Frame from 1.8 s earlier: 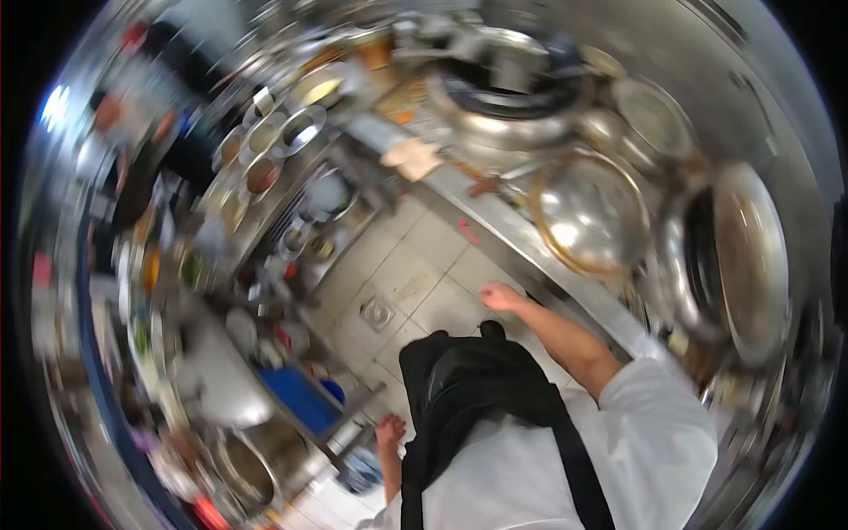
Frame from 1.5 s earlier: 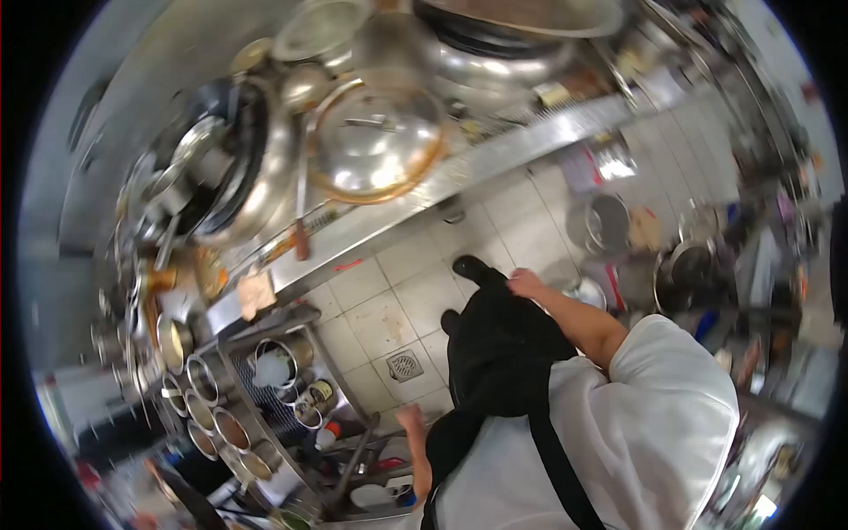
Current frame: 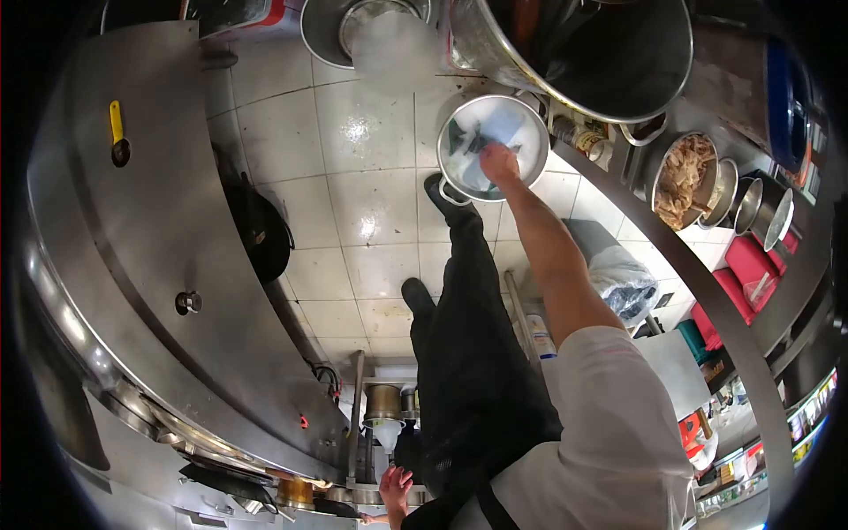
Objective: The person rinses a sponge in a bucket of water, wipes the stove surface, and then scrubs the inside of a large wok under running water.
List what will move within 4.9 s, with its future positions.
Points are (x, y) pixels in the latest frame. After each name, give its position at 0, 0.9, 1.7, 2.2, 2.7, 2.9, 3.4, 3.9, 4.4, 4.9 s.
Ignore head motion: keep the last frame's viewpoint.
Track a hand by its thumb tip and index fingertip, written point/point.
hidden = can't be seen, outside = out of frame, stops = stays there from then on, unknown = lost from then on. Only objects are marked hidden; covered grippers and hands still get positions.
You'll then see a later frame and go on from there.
crumpled dark scouring sheet: hidden (506, 152) (506, 152) (506, 152) (506, 152) (513, 159) (523, 177) (448, 251) hidden (38, 246)
left hand: (396, 473)/(393, 466) (378, 450)/(373, 444) (379, 435)/(375, 430) (385, 426)/(381, 421) (383, 432)/(380, 427) (386, 431)/(383, 425) (369, 426)/(362, 413) (349, 444)/(338, 430) (315, 471)/(299, 460) (155, 415)/(121, 413)
right hand: (480, 152)/(487, 146) (518, 139)/(520, 128) (470, 123)/(477, 115) (465, 142)/(464, 139) (503, 169)/(491, 151) (508, 156)/(508, 131) (532, 160)/(518, 154) (414, 245)/(436, 222) unknown

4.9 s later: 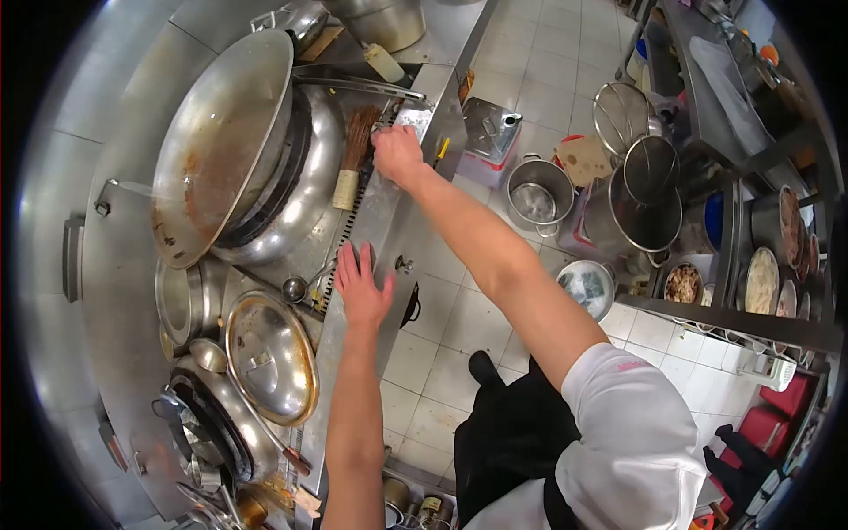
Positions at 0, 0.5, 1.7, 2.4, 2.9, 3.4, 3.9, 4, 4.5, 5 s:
crumpled dark scouring sheet: (383, 132) (388, 112) (487, 144) stops
black sandpaper sheet with yellow backing: hidden hidden hidden hidden hidden hidden hidden hidden (583, 277) (602, 286)
left hand: (383, 272)/(362, 244) (389, 261)/(361, 234) (396, 257)/(373, 229) (390, 262)/(370, 239) (375, 269)/(351, 249) (359, 277)/(335, 263) (374, 266)/(353, 249) (370, 269)/(348, 252) (392, 258)/(369, 238) (394, 259)/(372, 232)
right hand: (377, 159)/(379, 151) (418, 122)/(416, 117) (481, 226)/(481, 223) (560, 285)/(562, 282) (560, 298)/(561, 297) (560, 303)/(562, 304) (565, 289)/(563, 288) (569, 291)/(569, 290) (585, 291)/(584, 290) (604, 284)/(605, 277)

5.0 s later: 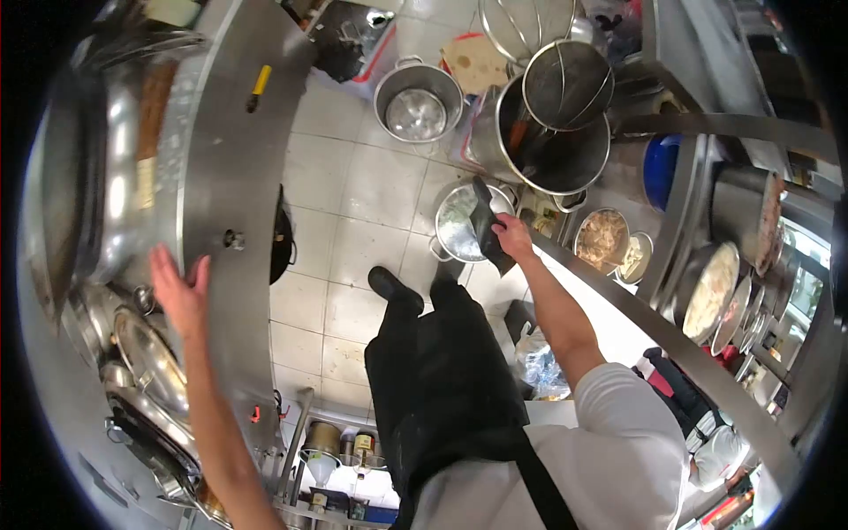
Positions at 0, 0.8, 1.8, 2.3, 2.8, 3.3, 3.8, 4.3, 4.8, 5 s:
black sandpaper sheet with yellow backing: (490, 228) (127, 416) (130, 418) (118, 434) (114, 435) (124, 439) (126, 480) (95, 427) (105, 442) (124, 452)
left hand: (199, 258)/(161, 244) (122, 427)/(104, 389) (138, 429)/(126, 405) (140, 448)/(135, 425) (133, 449)/(127, 442) (140, 458)/(133, 453) (135, 498)/(119, 471) (99, 438)/(93, 426) (121, 468)/(107, 458) (130, 440)/(121, 430)

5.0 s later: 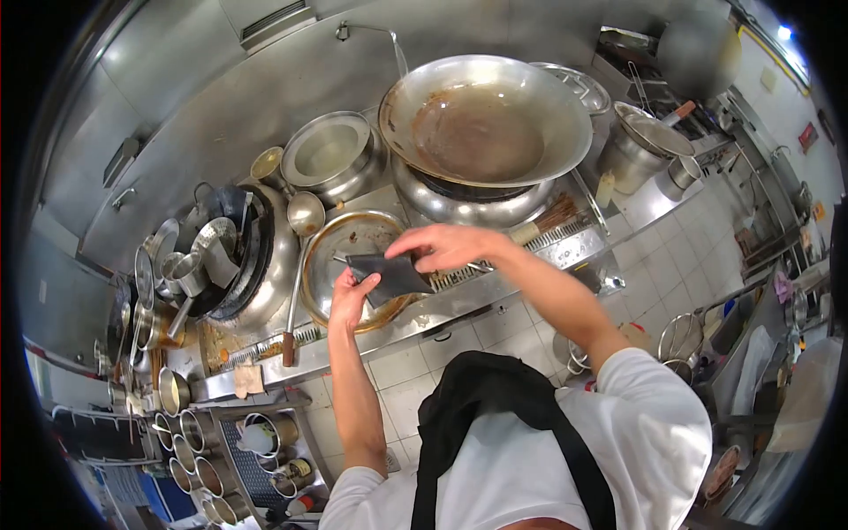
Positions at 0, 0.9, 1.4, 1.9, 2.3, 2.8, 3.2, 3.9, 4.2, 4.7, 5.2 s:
black sandpaper sheet with yellow backing: (390, 276) (446, 151) (390, 91) (390, 76) (395, 84) (381, 119) (392, 109) (414, 100) (435, 95) (431, 130) (425, 168)
left hand: (377, 276)/(373, 260) (439, 163)/(411, 159) (444, 159)/(416, 149) (442, 163)/(411, 153) (441, 164)/(410, 154) (445, 163)/(413, 155) (445, 164)/(414, 155) (445, 161)/(406, 153) (428, 108)/(391, 120) (413, 138)/(413, 143) (422, 177)/(411, 167)
right hand: (423, 258)/(396, 249) (456, 166)/(441, 140) (388, 102)/(388, 85) (381, 89)/(388, 75) (378, 94)/(381, 79) (380, 123)/(375, 111) (389, 112)/(387, 98) (409, 88)/(407, 84) (437, 78)/(431, 80) (449, 123)/(436, 120) (453, 153)/(437, 153)

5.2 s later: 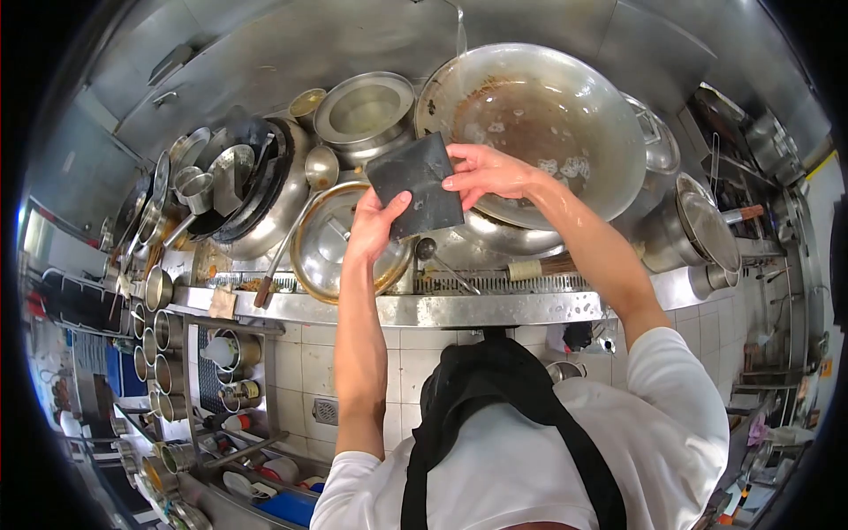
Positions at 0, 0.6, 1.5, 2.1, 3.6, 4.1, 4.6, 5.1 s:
black sandpaper sheet with yellow backing: (415, 185) (343, 289) (309, 249) (566, 129) (431, 88) (463, 58) hidden hidden
left hand: (408, 194)/(405, 176) (329, 299)/(336, 269) (325, 264)/(302, 250) (443, 191)/(418, 176) (451, 165)/(430, 150) (453, 176)/(414, 159) stops
right hand: (447, 181)/(434, 171) (341, 241)/(331, 262) (306, 241)/(312, 223) (564, 141)/(570, 132) (437, 89)/(444, 92) (449, 62)/(461, 53) (436, 89)/(439, 75) (429, 107)/(434, 95)

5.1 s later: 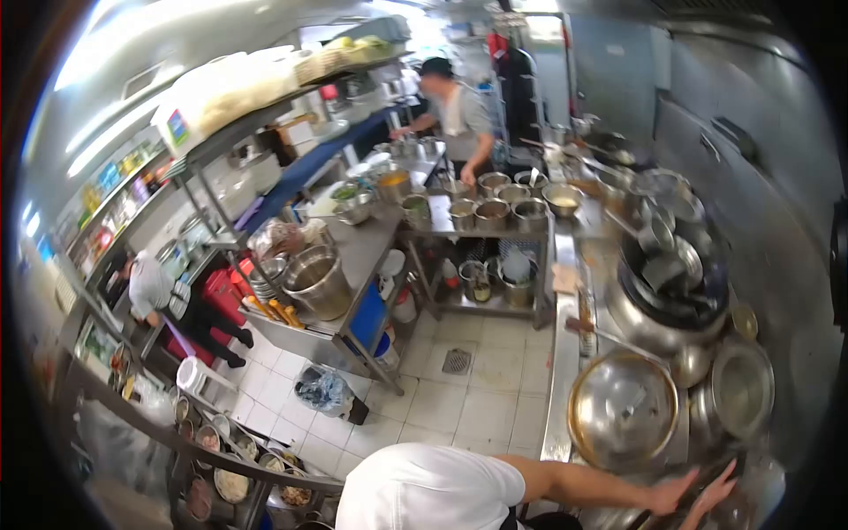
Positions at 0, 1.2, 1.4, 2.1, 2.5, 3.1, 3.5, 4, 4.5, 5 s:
black sandpaper sheet with yellow backing: hidden (745, 468) (748, 472) (752, 464) hidden (770, 458) (702, 480) (673, 529) (658, 525) (722, 474)
left hand: (672, 502)/(696, 467) (682, 504)/(703, 472) (685, 506)/(706, 476) (688, 501)/(709, 474) (685, 501)/(701, 475) (679, 502)/(696, 478) (679, 503)/(695, 476) (676, 483)/(675, 469) outside outside/(659, 523)
right hand: (738, 463)/(749, 462) (754, 471)/(756, 473) (749, 477)/(753, 476) (759, 475)/(763, 472) unknown

